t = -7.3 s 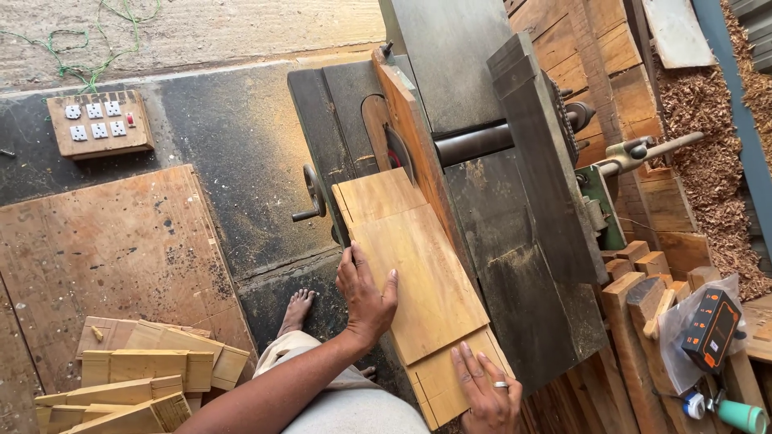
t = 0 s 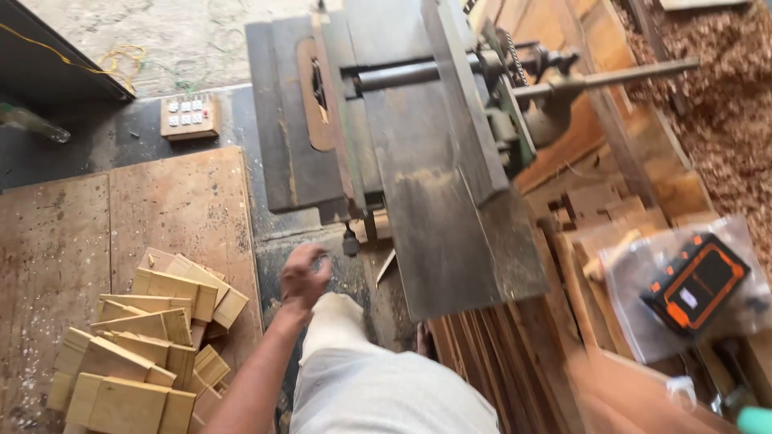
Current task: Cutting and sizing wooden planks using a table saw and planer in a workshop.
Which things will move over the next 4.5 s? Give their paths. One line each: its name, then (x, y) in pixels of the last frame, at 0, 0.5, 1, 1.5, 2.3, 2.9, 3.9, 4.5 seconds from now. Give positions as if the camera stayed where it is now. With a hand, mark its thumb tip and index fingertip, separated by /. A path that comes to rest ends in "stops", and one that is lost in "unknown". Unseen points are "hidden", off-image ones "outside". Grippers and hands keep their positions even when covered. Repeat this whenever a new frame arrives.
wooden saw fence with clamp: (339, 115) (336, 121) (335, 107) (342, 108) (341, 115) (321, 115) outside (233, 22)
left hand: (322, 257)/(325, 249) (364, 224)/(388, 199) (376, 203)/(377, 195) (376, 198)/(376, 194) (377, 203)/(382, 195) (281, 219)/(287, 215) (221, 213)/(224, 211) (215, 176)/(217, 174)
right hand: (473, 408)/(471, 397) (354, 271)/(367, 277) (360, 249)/(360, 256) (349, 239)/(358, 250) (358, 227)/(396, 223) (354, 216)/(375, 205) outside (269, 51)/(283, 56)

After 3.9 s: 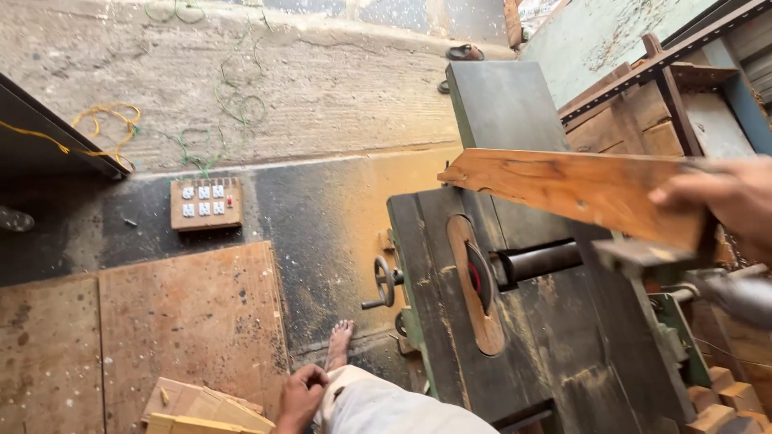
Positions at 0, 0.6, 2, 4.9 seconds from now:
wooden saw fence with clamp: (573, 190) (439, 209) outside outside
left hand: (318, 385)/(323, 382) (334, 353)/(339, 351) outside unknown
right hand: (655, 198)/(658, 195) (481, 249)/(484, 246) unknown

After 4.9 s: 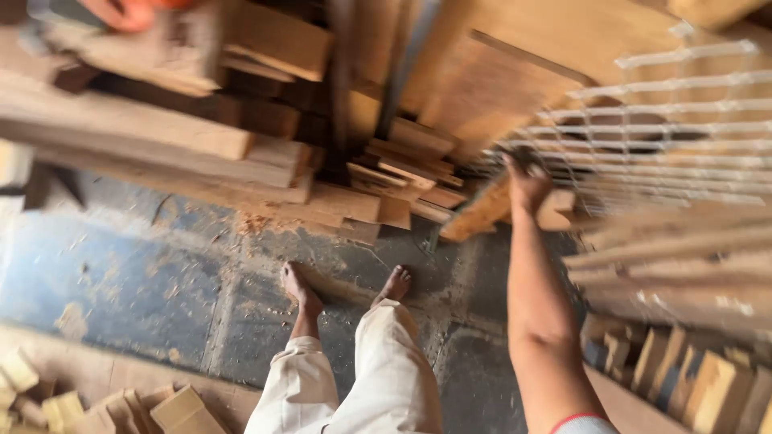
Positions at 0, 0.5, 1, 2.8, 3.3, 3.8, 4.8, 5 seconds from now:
right hand: (508, 157)/(521, 164) (426, 140)/(445, 141) unknown

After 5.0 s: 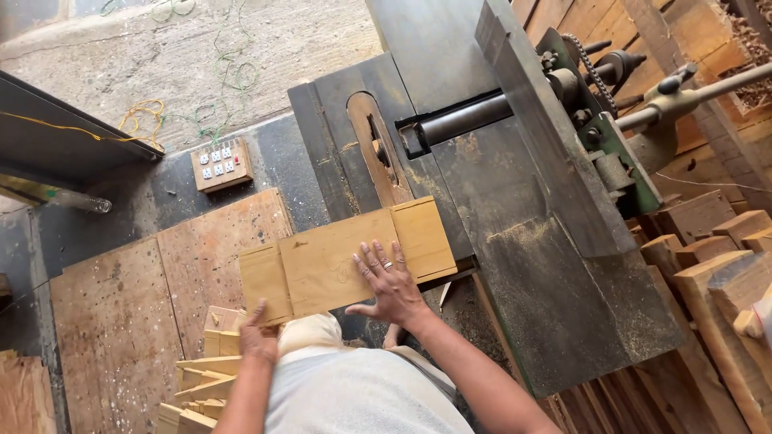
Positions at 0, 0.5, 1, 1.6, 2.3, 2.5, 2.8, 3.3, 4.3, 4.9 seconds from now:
yellow wooden plank with stepped ends: (346, 262) (343, 247) (340, 240) (338, 236) (337, 235) (335, 234) (335, 232) (335, 230) (331, 224) (327, 218)
left hand: (266, 298)/(267, 298) (266, 262)/(259, 256) (263, 255)/(254, 247) (262, 254)/(255, 250) (260, 252)/(253, 247) (260, 251)/(253, 248) (260, 249)/(254, 246) (262, 247)/(254, 244) (260, 242)/(253, 240) (256, 236)/(250, 234)
right hand: (347, 317)/(356, 254) (346, 301)/(363, 229) (345, 295)/(362, 222) (343, 292)/(361, 218) (341, 290)/(359, 215) (341, 287)/(359, 214) (342, 281)/(359, 212) (339, 246)/(357, 206) (334, 244)/(350, 198) (330, 237)/(347, 193)

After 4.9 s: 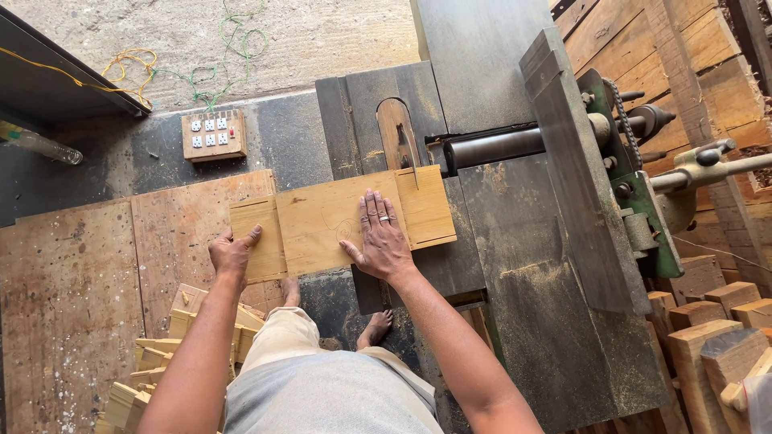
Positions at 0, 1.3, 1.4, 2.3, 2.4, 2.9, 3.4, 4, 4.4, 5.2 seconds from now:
yellow wooden plank with stepped ends: (343, 223) (334, 208) (333, 207) (331, 198) (331, 199) (330, 195) (329, 187) (314, 184) (297, 255) (490, 355)
left hand: (259, 228)/(251, 224) (253, 212)/(246, 209) (253, 210)/(246, 205) (251, 203)/(244, 200) (251, 202)/(244, 199) (252, 199)/(244, 195) (250, 192)/(242, 191) (249, 189)/(242, 190) (224, 245)/(218, 261) (360, 284)/(339, 241)
right hand: (341, 241)/(365, 197) (336, 224)/(359, 180) (336, 224)/(358, 179) (333, 215)/(356, 171) (333, 214)/(356, 171) (332, 211)/(355, 167) (331, 204)/(353, 159) (328, 196)/(349, 152) (315, 273)/(330, 229) (507, 417)/(538, 377)

